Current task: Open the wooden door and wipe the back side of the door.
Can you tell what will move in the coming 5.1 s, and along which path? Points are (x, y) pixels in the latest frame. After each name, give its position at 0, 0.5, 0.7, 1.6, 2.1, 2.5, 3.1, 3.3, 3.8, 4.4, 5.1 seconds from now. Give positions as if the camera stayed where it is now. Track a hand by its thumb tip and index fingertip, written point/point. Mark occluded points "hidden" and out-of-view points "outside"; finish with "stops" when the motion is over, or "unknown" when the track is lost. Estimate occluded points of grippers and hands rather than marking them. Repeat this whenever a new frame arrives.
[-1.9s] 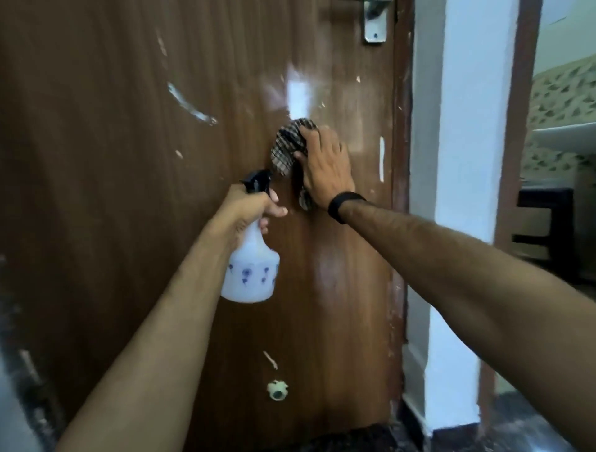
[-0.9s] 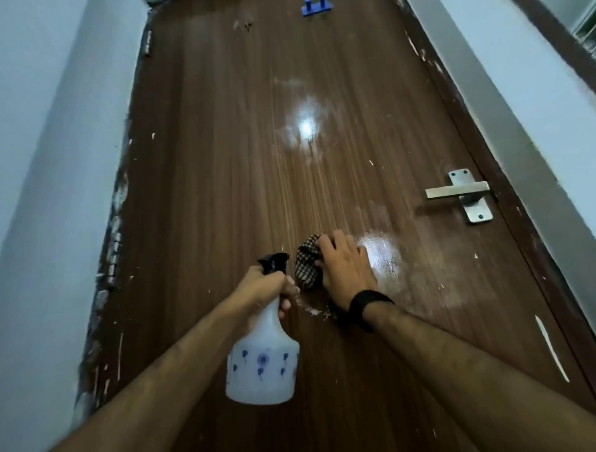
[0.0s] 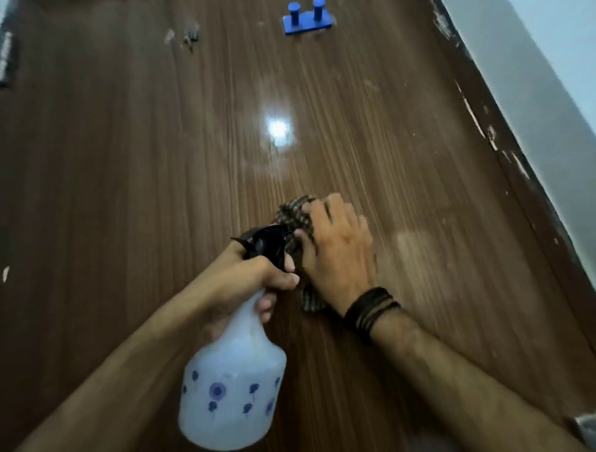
white spray bottle with black nozzle: (239, 354) (299, 261) (338, 321) (344, 229) (174, 208) (77, 153) (121, 154) (131, 115) (124, 67) (108, 71) (122, 66)
checkered cloth: (298, 224) (346, 160) (377, 216) (380, 138) (223, 148) (151, 93) (172, 72) (152, 51) outside (200, 2) (183, 48)
left hand: (293, 281)/(295, 269) (339, 227)/(336, 213) (372, 274)/(369, 264) (345, 203)/(349, 187) (197, 172)/(204, 166) (102, 122)/(111, 115) (152, 121)/(152, 116) (150, 76)/(154, 77) (154, 38)/(156, 38) (140, 39)/(141, 44) (161, 34)/(164, 36)
right hand: (304, 234)/(311, 218) (354, 160)/(366, 146) (386, 220)/(396, 196) (390, 139)/(395, 124) (248, 153)/(232, 131) (164, 101)/(165, 81) (182, 75)/(183, 60) (173, 63)/(159, 38) outside (203, 1)/outside (202, 54)/(193, 33)

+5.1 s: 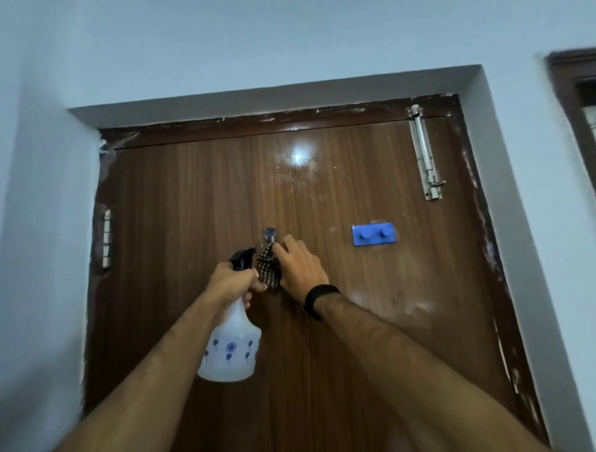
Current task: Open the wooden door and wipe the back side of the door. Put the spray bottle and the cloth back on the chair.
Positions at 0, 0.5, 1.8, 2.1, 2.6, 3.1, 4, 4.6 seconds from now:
white spray bottle with black nozzle: (234, 328) (282, 290) outside outside outside outside outside hidden
checkered cloth: (269, 267) (318, 213) outside outside outside outside outside outside
brown wooden door: (293, 326) (293, 326) (293, 326) (293, 326) (293, 326) (293, 326) outside outside
left hand: (261, 287)/(259, 275) (307, 255)/(305, 245) outside outside outside outside outside unknown
right hand: (285, 271)/(278, 252) (329, 212)/(331, 201) outside outside outside outside outside outside

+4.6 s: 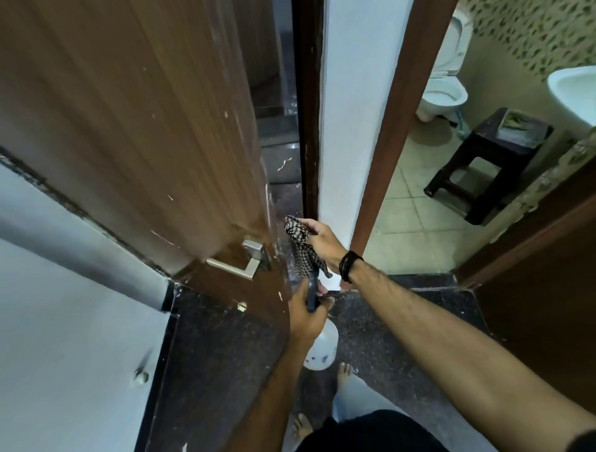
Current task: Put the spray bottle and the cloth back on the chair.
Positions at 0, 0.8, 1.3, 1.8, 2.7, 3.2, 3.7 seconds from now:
white spray bottle with black nozzle: (319, 336) (292, 279) (211, 238) (157, 197) (101, 138) (73, 145) (79, 161)
checkered cloth: (302, 247) (291, 233) (218, 202) (165, 170) (101, 123) (65, 142) (78, 166)
left hand: (326, 302)/(325, 289) (275, 255)/(270, 256) (194, 217)/(190, 220) (138, 178)/(137, 184) (83, 130)/(82, 142) (57, 140)/(57, 154) (79, 152)/(69, 166)
right hand: (300, 239)/(293, 225) (282, 223)/(279, 217) (211, 196)/(212, 190) (161, 163)/(162, 160) (99, 119)/(97, 118) (67, 136)/(63, 137) (86, 161)/(81, 164)

